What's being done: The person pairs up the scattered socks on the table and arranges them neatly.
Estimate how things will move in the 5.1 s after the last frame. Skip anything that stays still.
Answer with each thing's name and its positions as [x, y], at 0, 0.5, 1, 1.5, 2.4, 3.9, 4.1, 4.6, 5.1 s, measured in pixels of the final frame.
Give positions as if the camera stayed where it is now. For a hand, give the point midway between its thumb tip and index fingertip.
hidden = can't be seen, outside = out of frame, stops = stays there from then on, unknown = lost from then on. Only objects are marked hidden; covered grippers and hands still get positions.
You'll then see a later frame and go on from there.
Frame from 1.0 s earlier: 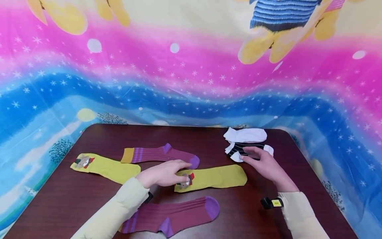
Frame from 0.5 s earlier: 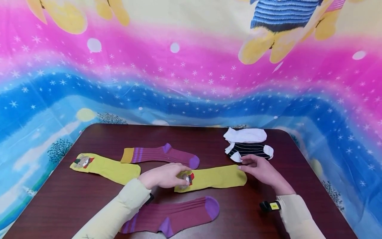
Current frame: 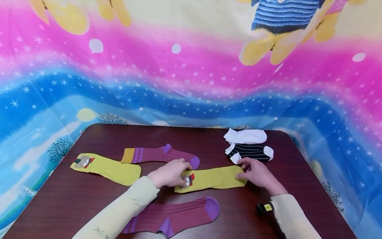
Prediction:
yellow sock with bear picture: [212, 179] [212, 179] [212, 179] [212, 179] [224, 169] [256, 165] [259, 168] [264, 172] [263, 175]
left hand: [190, 178] [189, 179] [186, 182] [187, 182] [199, 172] [225, 172] [229, 174] [236, 178] [240, 181]
right hand: [239, 171] [239, 172] [239, 172] [238, 172] [252, 165] [288, 159] [291, 159] [293, 162] [291, 166]

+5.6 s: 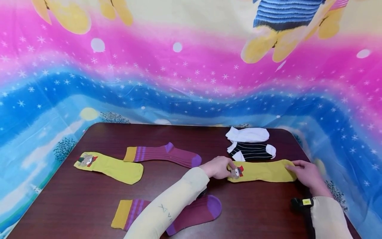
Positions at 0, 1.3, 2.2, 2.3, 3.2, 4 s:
left hand: [237, 174] [233, 165] [209, 146] [206, 144] [171, 136] [139, 135]
right hand: [292, 165] [293, 162] [271, 151] [267, 150] [232, 146] [195, 144]

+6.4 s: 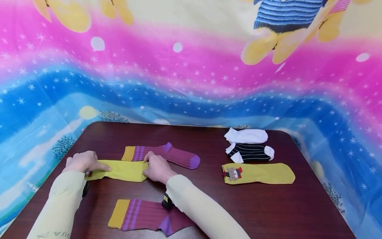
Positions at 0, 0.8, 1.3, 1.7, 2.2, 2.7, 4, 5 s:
yellow sock with bear picture: [116, 170] [119, 166] [130, 159] [141, 152] [145, 145] [154, 141] [190, 141] [218, 143]
left hand: [104, 167] [108, 161] [111, 166] [115, 160] [122, 149] [128, 133] [165, 134] [189, 140]
right hand: [146, 168] [150, 168] [163, 155] [174, 149] [177, 144] [184, 140] [220, 132] [250, 132]

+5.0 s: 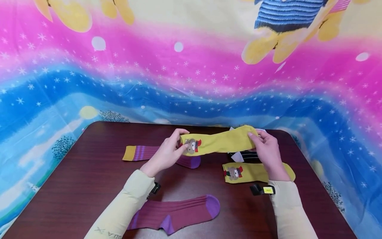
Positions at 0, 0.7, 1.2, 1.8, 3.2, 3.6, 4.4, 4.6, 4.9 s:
yellow sock with bear picture: [219, 142] [234, 143] [248, 147] [262, 155] [262, 173] [261, 173] [260, 171] stops
left hand: [190, 139] [204, 143] [214, 149] [228, 159] [231, 170] [231, 172] [231, 172] [230, 171] [228, 166]
right hand: [251, 131] [266, 134] [282, 138] [296, 144] [295, 168] [290, 172] [289, 170] [288, 168] [290, 164]

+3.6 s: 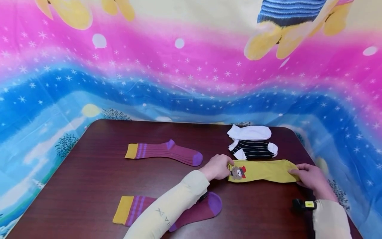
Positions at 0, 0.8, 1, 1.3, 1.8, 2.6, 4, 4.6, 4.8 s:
purple sock with mustard cuff: [184, 216] [184, 216] [184, 216] [184, 216] [184, 216] [184, 216] [184, 216] [168, 211] [168, 211]
left hand: [234, 169] [233, 170] [232, 168] [231, 164] [225, 156] [199, 152] [142, 205] [140, 208] [139, 209]
right hand: [294, 169] [292, 167] [291, 166] [294, 161] [288, 152] [264, 148] [212, 191] [210, 202] [211, 203]

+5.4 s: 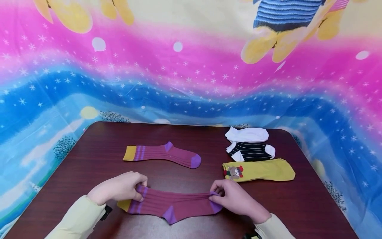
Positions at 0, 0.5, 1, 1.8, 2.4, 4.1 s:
purple sock with mustard cuff: [169, 204] [182, 195] [196, 193] [225, 190] [242, 188] [266, 199]
left hand: [143, 197] [156, 190] [164, 192] [183, 191] [198, 190] [228, 196]
right hand: [212, 198] [223, 186] [235, 180] [265, 175] [286, 174] [312, 185]

